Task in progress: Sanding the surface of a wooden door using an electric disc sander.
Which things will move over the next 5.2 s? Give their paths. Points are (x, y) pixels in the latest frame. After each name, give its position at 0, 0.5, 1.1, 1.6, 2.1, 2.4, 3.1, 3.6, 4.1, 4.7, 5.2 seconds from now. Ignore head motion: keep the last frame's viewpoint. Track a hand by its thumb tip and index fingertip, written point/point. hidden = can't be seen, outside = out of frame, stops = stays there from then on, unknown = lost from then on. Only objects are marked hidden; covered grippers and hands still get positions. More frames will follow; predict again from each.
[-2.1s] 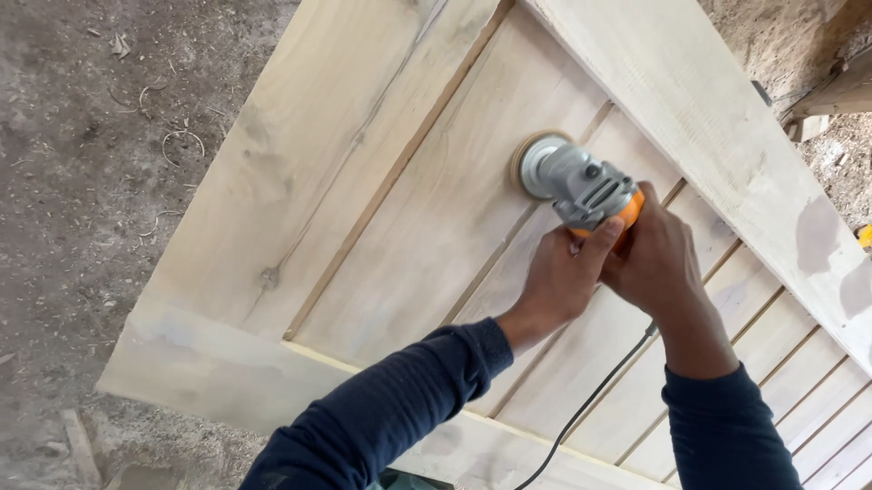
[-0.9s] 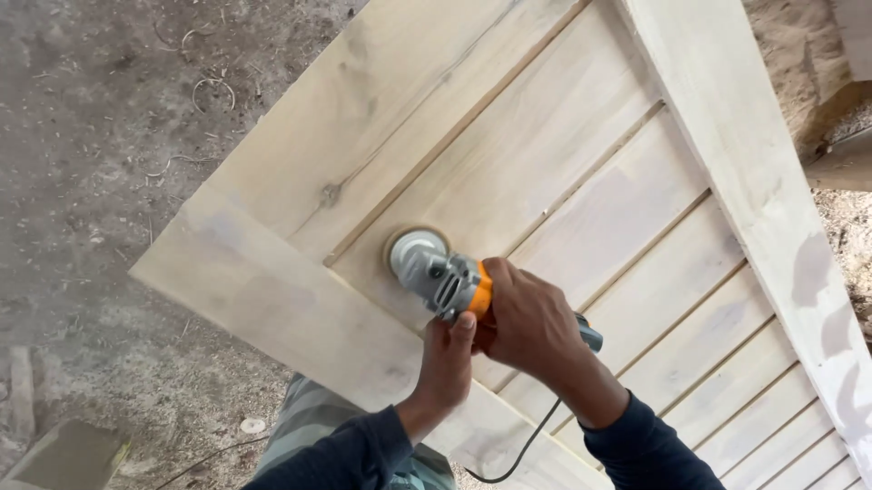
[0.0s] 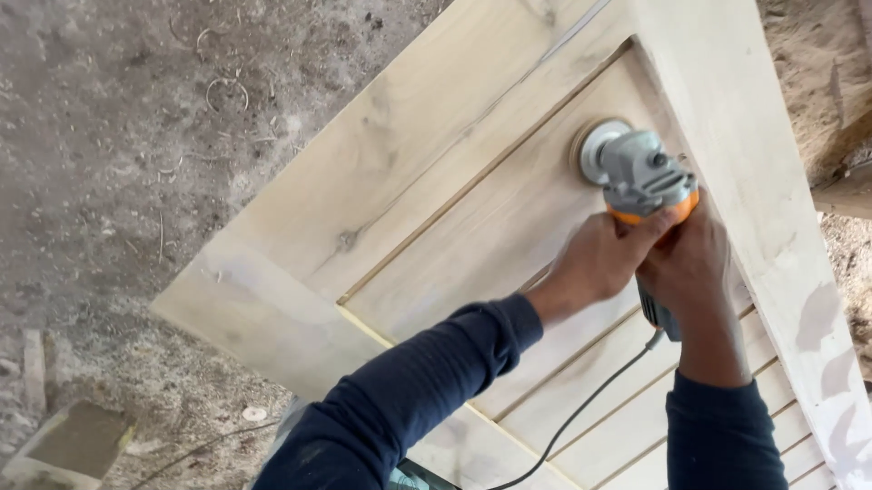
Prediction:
orange and grey electric disc sander: (650, 193) (488, 286) (348, 331) (348, 344) (398, 372) (429, 347) (556, 291) (590, 302) (668, 267) (652, 214) (570, 250)
left hand: (674, 217)/(646, 248) (494, 320)/(506, 328) (339, 365)/(374, 368) (338, 375)/(373, 382) (387, 409)/(415, 402) (436, 381)/(451, 394) (563, 325)/(559, 342) (603, 331)/(597, 340) (692, 297)/(672, 312) (674, 237)/(652, 274) (584, 274)/(575, 303)
right hand: (617, 231)/(665, 200) (476, 327)/(514, 299) (343, 369)/(382, 325) (345, 382)/(381, 337) (409, 399)/(428, 356) (427, 375)/(453, 336) (536, 328)/(568, 296) (581, 337)/(609, 299) (640, 305)/(685, 284) (623, 260)/(668, 234) (569, 284)/(595, 254)

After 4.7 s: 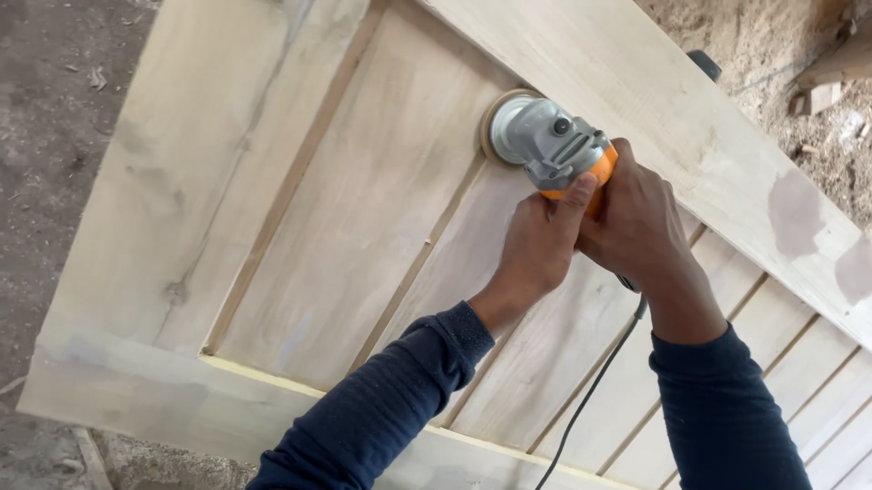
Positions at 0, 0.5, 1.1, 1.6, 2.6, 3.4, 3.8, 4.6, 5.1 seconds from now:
orange and grey electric disc sander: (570, 155) (499, 216) (344, 328) (401, 298) (561, 184) (520, 180) (441, 266) (487, 243) (573, 160)
left hand: (591, 176)/(588, 215) (512, 240)/(520, 267) (356, 355)/(395, 358) (411, 329)/(447, 322) (581, 210)/(577, 235) (536, 205)/(534, 242) (454, 295)/(468, 304) (500, 270)/(515, 285) (591, 184)/(583, 227)
right hand: (555, 210)/(592, 170) (508, 250)/(526, 212) (365, 366)/(371, 311) (418, 335)/(420, 286) (548, 221)/(584, 184) (508, 218)/(533, 185) (448, 299)/(461, 259) (491, 287)/(502, 241) (558, 211)/(590, 167)

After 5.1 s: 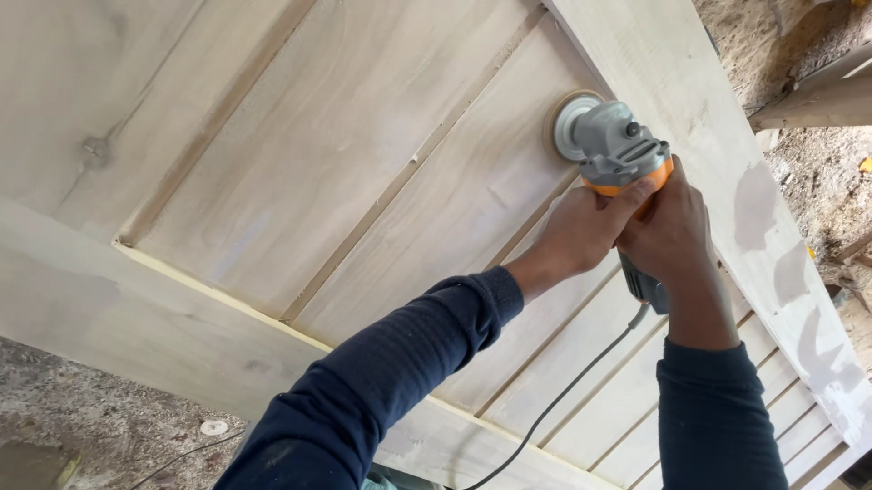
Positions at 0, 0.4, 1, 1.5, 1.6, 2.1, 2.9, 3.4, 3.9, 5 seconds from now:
orange and grey electric disc sander: (627, 161) (546, 210) (402, 340) (566, 187) (577, 167) (582, 177) (432, 314) (410, 349) (429, 382) (495, 345)
left hand: (650, 184)/(626, 230) (563, 233)/(553, 272) (418, 367)/(449, 350) (583, 212)/(586, 242) (597, 191)/(591, 233) (602, 204)/(602, 227) (443, 351)/(455, 353) (416, 380)/(436, 379) (438, 418)/(454, 413) (510, 378)/(518, 386)
right hand: (601, 211)/(639, 171) (528, 249)/(559, 212) (422, 374)/(426, 327) (552, 236)/(579, 198) (566, 218)/(593, 172) (566, 226)/(598, 183) (439, 357)/(453, 309) (408, 382)/(437, 346) (438, 412)/(455, 370) (499, 382)/(517, 340)

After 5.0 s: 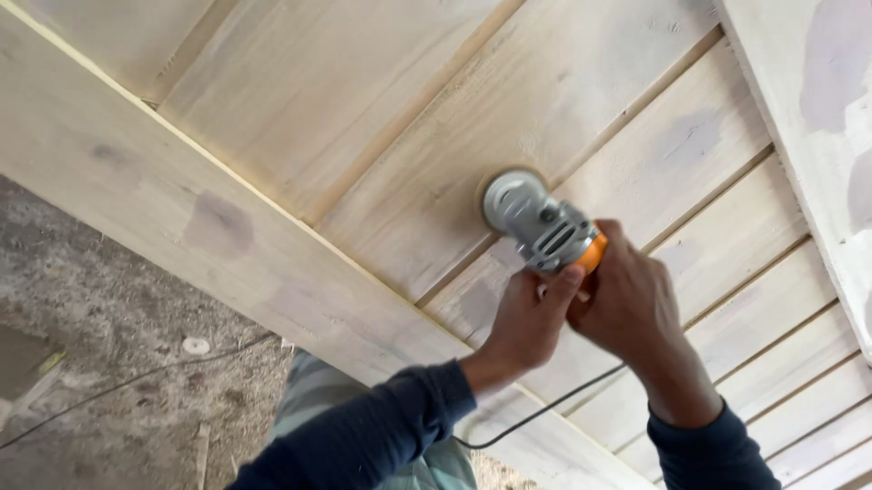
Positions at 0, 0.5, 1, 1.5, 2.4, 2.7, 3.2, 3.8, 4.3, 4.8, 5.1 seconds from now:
orange and grey electric disc sander: (559, 241) (660, 140) (711, 68) (707, 52) (489, 112) (407, 193) (460, 181) (687, 30) (599, 114) (400, 241) (505, 193)
left hand: (578, 271)/(580, 293) (689, 156)/(674, 202) (746, 78)/(719, 126) (745, 61)/(707, 132) (503, 130)/(520, 170) (418, 217)/(452, 245) (479, 201)/(508, 216) (722, 45)/(688, 128) (622, 134)/(609, 184) (415, 268)/(446, 261) (527, 223)/(548, 238)
right hand: (560, 284)/(585, 236) (643, 190)/(681, 153) (676, 117)/(722, 84) (678, 107)/(728, 80) (494, 151)/(526, 125) (413, 243)/(445, 181) (477, 219)/(489, 170) (657, 92)/(701, 42) (582, 159)/(623, 114) (431, 272)/(442, 224) (513, 239)/(536, 195)

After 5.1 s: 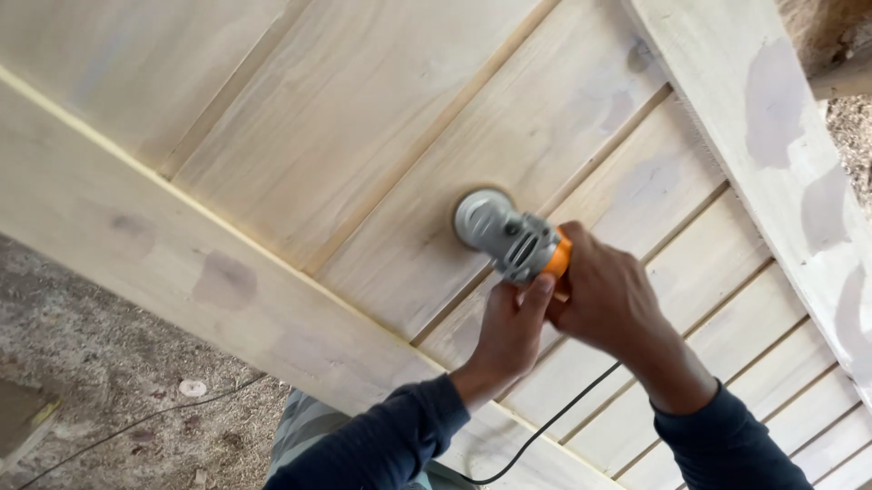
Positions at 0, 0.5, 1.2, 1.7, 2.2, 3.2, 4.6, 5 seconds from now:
orange and grey electric disc sander: (526, 249) (677, 115) (707, 126) (689, 161) (659, 175) (450, 327) (500, 322) (474, 344)
left hand: (548, 279)/(563, 286) (707, 135)/(678, 195) (748, 132)/(713, 178) (716, 185)/(693, 214) (684, 197)/(662, 229) (464, 354)/(497, 338) (518, 353)/(532, 350) (487, 371)/(500, 377)
right hand: (535, 291)/(554, 252) (656, 168)/(693, 127) (681, 175)/(716, 141) (660, 206)/(699, 179) (639, 216)/(673, 184) (468, 362)/(481, 319) (506, 349)/(528, 315) (476, 381)/(498, 335)

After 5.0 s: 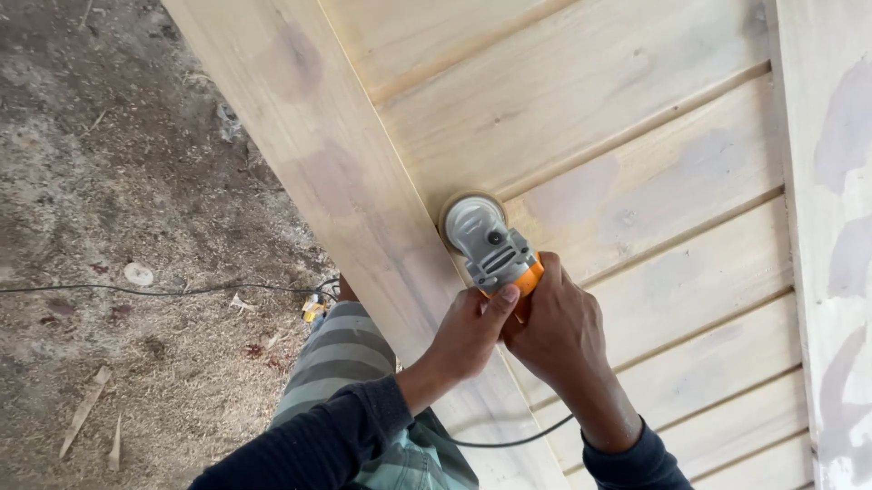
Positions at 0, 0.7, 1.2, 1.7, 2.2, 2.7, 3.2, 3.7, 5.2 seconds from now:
orange and grey electric disc sander: (501, 264) (528, 339) (507, 283) (524, 260) (530, 271) (576, 239) (611, 222) (662, 201) hidden
left hand: (511, 286)/(512, 315) (544, 367)/(543, 381) (522, 311)/(525, 333) (537, 280)/(548, 295) (547, 295)/(555, 310) (594, 259)/(589, 281) (632, 235)/(619, 262) (682, 217)/(650, 255) (524, 334)/(527, 304)
right hand: (492, 301)/(529, 260) (531, 370)/(552, 330) (509, 321)/(535, 278) (533, 295)/(550, 252) (540, 306)/(560, 264) (578, 275)/(600, 235) (593, 260)/(629, 230) (622, 228)/(663, 224) unknown

